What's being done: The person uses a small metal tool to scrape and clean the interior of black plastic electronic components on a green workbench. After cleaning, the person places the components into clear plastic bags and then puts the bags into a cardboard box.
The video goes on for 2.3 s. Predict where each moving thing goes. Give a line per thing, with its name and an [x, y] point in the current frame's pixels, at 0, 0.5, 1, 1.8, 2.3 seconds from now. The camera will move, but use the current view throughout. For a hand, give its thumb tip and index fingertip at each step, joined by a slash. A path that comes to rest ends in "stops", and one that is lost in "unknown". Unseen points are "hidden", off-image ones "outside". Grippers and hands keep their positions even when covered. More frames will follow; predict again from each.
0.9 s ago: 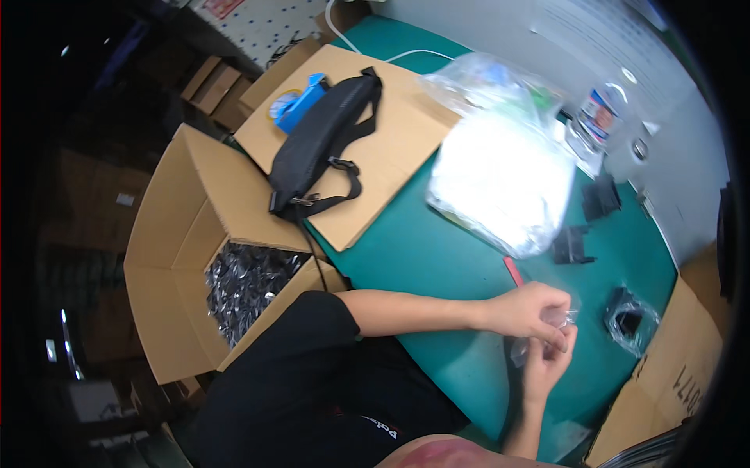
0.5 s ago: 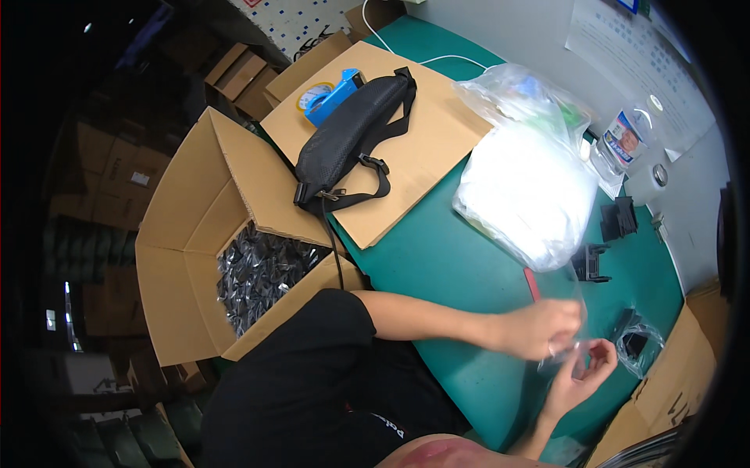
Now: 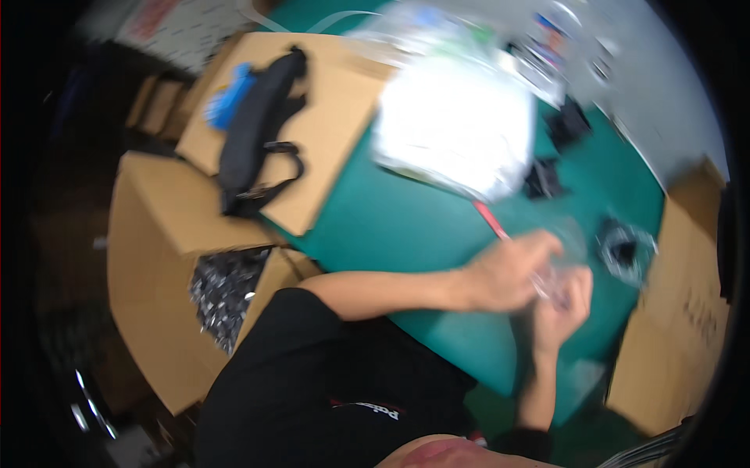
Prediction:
clear plastic bag: [557, 267] [532, 264] [556, 265] [575, 239] [567, 217]
black plastic component: [544, 179] [544, 179] [548, 184] [542, 265] [539, 237]
left hand: [540, 275]/[554, 250] [523, 246]/[537, 228] [536, 207]/[537, 188] [515, 274]/[549, 242] [534, 264]/[547, 214]
right hand: [546, 279]/[556, 290] [550, 274]/[567, 245] [574, 258]/[576, 243] [581, 257]/[590, 229] [548, 262]/[564, 259]

